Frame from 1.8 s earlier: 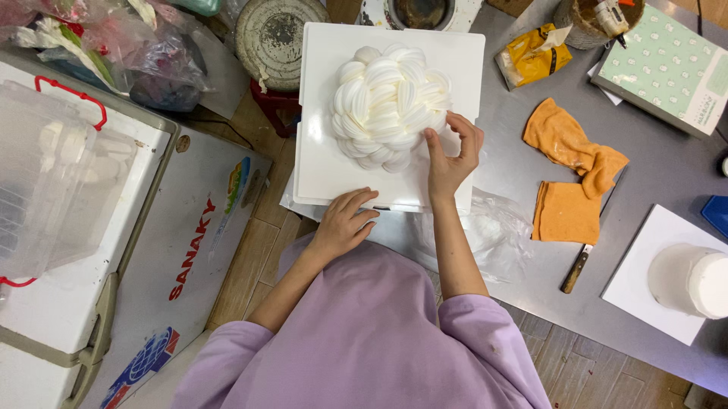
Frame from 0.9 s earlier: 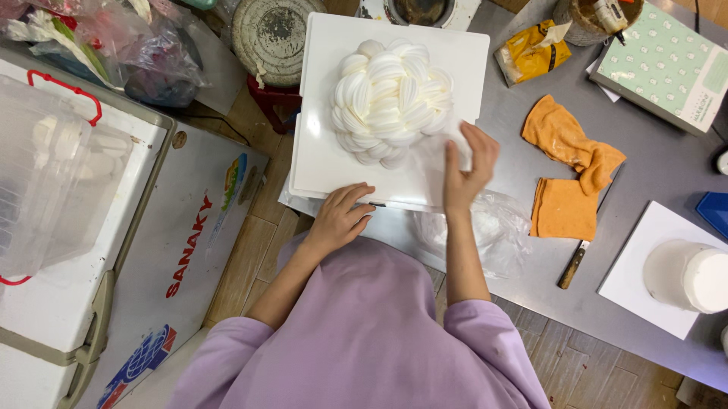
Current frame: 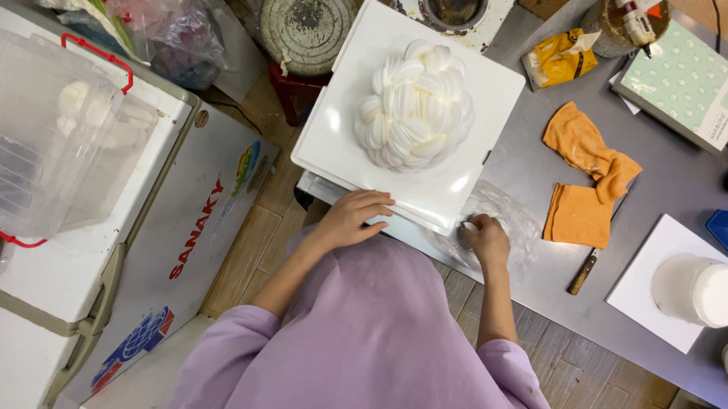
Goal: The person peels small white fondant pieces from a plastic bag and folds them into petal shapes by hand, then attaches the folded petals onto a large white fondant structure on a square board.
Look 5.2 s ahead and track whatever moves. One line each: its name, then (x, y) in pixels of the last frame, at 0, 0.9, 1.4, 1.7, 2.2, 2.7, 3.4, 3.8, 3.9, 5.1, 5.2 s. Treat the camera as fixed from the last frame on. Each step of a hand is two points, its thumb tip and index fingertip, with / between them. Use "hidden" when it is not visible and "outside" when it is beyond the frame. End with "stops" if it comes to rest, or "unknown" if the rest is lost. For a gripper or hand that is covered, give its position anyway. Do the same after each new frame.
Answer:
small white fondant petal: (469, 227) (392, 230) (383, 228) (383, 206) (380, 209) (380, 207) (381, 210) (386, 205) (382, 207) (379, 207) (380, 212)
left hand: (386, 225)/(388, 215) (400, 248)/(399, 211) (380, 249)/(384, 212) (366, 211)/(366, 195) (372, 205)/(380, 193) (382, 218)/(374, 189) (376, 208)/(375, 194) (380, 214)/(375, 198) (384, 220)/(377, 197) (369, 206)/(366, 194) (367, 207)/(362, 198)
right hand: (466, 231)/(475, 223) (400, 219)/(390, 210) (393, 237)/(382, 218) (390, 217)/(388, 194) (395, 211)/(391, 201) (392, 214)/(394, 206) (397, 211)/(396, 204) (402, 209)/(405, 200) (401, 210)/(404, 199) (392, 207)/(393, 197) (396, 206)/(393, 202)

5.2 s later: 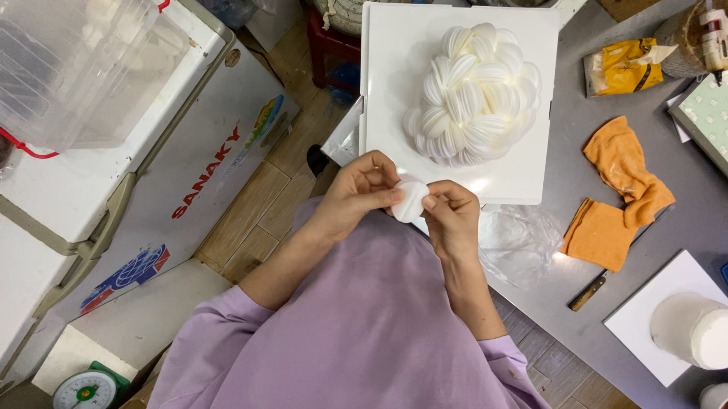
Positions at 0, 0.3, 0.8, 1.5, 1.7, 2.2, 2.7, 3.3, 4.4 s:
small white fondant petal: (409, 199) (403, 191) (398, 189) (404, 190) (406, 190) (407, 190) (409, 188) (407, 186) (404, 184)
left hand: (401, 191)/(397, 180) (407, 213)/(402, 178) (396, 185)/(388, 175) (406, 211)/(408, 177) (401, 197)/(407, 175) (399, 189)/(396, 173) (409, 200)/(400, 175) (396, 181)/(406, 166) (410, 203)/(418, 168)
right hand: (426, 196)/(422, 191) (417, 198)/(421, 182) (412, 195)/(409, 187) (415, 199)/(417, 181) (420, 192)/(417, 179) (417, 189)/(417, 181) (416, 198)/(419, 180) (424, 190)/(420, 178) (406, 208)/(444, 164)

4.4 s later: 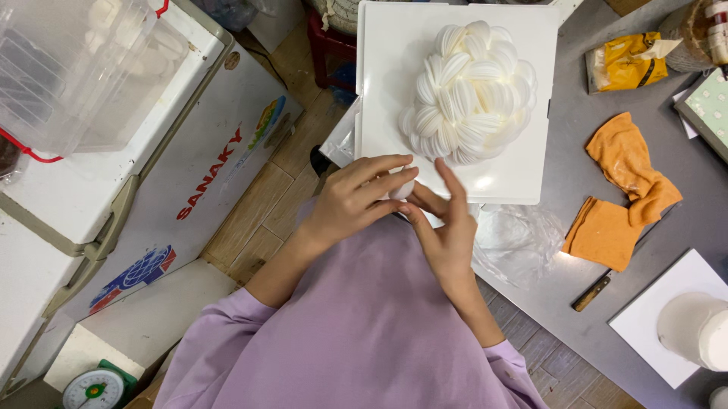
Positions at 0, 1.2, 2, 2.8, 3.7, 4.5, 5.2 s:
small white fondant petal: (402, 185) (359, 163) (422, 141) (423, 139) (435, 110) hidden hidden
left hand: (409, 204)/(415, 170) (368, 177)/(364, 141) (430, 157)/(417, 127) (431, 154)/(417, 128) (435, 119)/(428, 99) (382, 161)/(381, 151) (487, 241)/(498, 199)
right hand: (405, 209)/(443, 164) (388, 233)/(396, 193) (433, 236)/(436, 211) (428, 236)/(431, 213) (420, 234)/(426, 208) (490, 194)/(505, 189) (490, 231)/(505, 234)

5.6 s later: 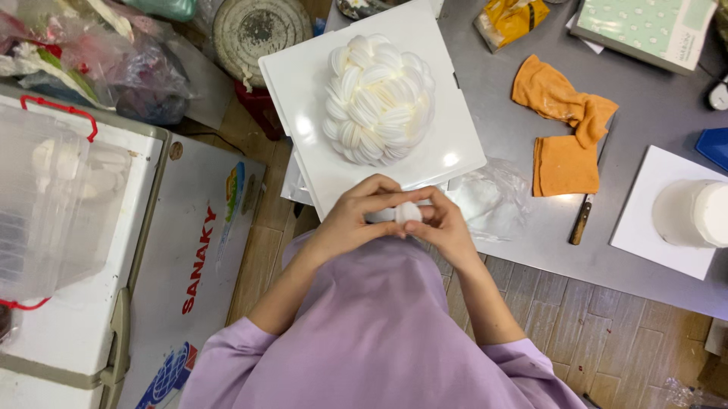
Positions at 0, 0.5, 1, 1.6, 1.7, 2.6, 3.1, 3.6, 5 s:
square white board with white petal-covered fondant structure: (372, 106) (372, 106) (372, 106) (372, 106) (372, 106) (372, 106) (389, 106) (391, 93) (391, 93)
small white fondant petal: (407, 215) (334, 241) (290, 256) (274, 257) (274, 257) (336, 220) (350, 196) (374, 201) (443, 137)
left hand: (401, 231)/(414, 195) (332, 259)/(335, 221) (291, 274)/(294, 239) (263, 269)/(277, 239) (262, 264)/(277, 235) (331, 246)/(329, 214) (354, 208)/(341, 176) (371, 207)/(363, 177) (398, 172)/(392, 135)
right hand: (410, 220)/(410, 200) (341, 249)/(332, 227) (297, 264)/(296, 241) (287, 259)/(291, 242) (291, 256)/(291, 239) (345, 223)/(352, 199) (384, 224)/(385, 199) (373, 218)/(373, 185) (440, 149)/(450, 129)

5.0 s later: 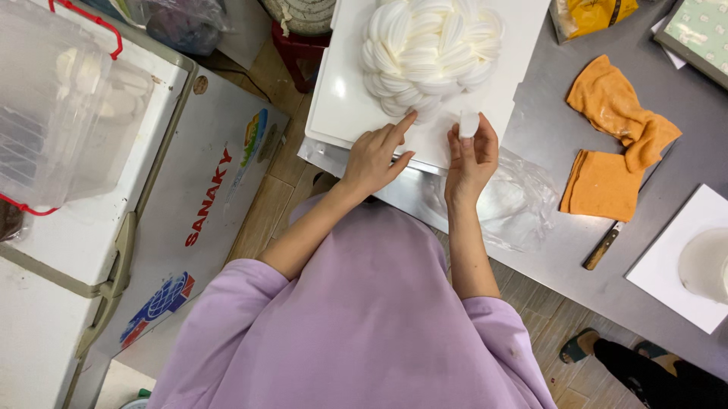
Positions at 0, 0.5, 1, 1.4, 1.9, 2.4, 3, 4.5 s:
small white fondant petal: (468, 124) (461, 126) (463, 120) (456, 118) (437, 106) (447, 112) (439, 112) (439, 106)
left hand: (412, 152)/(413, 111) (414, 149)/(414, 112) (422, 149)/(417, 108) (421, 148)/(422, 112) (421, 153)/(420, 119) (421, 152)/(422, 112) (417, 149)/(419, 128) (421, 159)/(426, 138)
right hand: (462, 136)/(478, 116) (455, 140)/(470, 119) (454, 134)/(474, 114) (447, 133)/(468, 111) (423, 119)/(458, 92) (433, 128)/(467, 106) (426, 126)/(460, 102) (430, 121)/(470, 100)

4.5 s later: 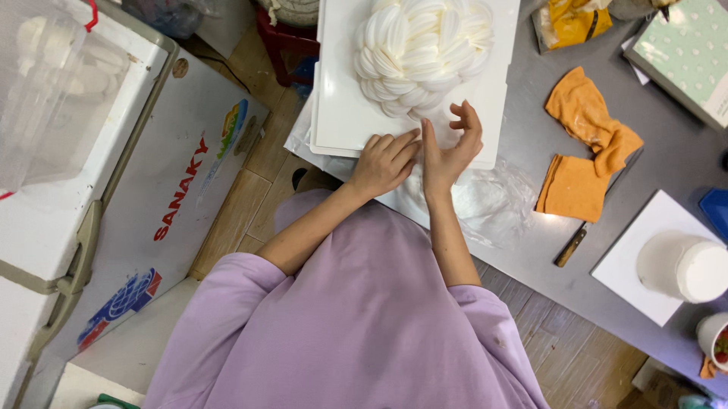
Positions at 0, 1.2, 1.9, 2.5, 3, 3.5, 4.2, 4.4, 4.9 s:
square white board with white petal-covered fondant structure: (417, 61) (410, 72) (398, 70) stops
small white fondant petal: hidden (477, 179) (430, 200) (396, 162) (397, 173) (392, 160) (389, 170) (393, 171) (399, 177)
left hand: (413, 162)/(419, 141) (396, 200)/(404, 183) (432, 224)/(442, 186) (397, 180)/(395, 140) (386, 167)/(396, 140) (385, 165)/(388, 135) (390, 181)/(390, 144) (392, 187)/(394, 145) (388, 199)/(393, 159)
right hand: (424, 124)/(464, 106) (470, 187)/(487, 173) (436, 216)/(442, 163) (406, 178)/(413, 159) (414, 173)/(412, 165) (398, 171)/(405, 155) (396, 189)/(398, 166) (390, 187)/(403, 166) (414, 191)/(421, 150)

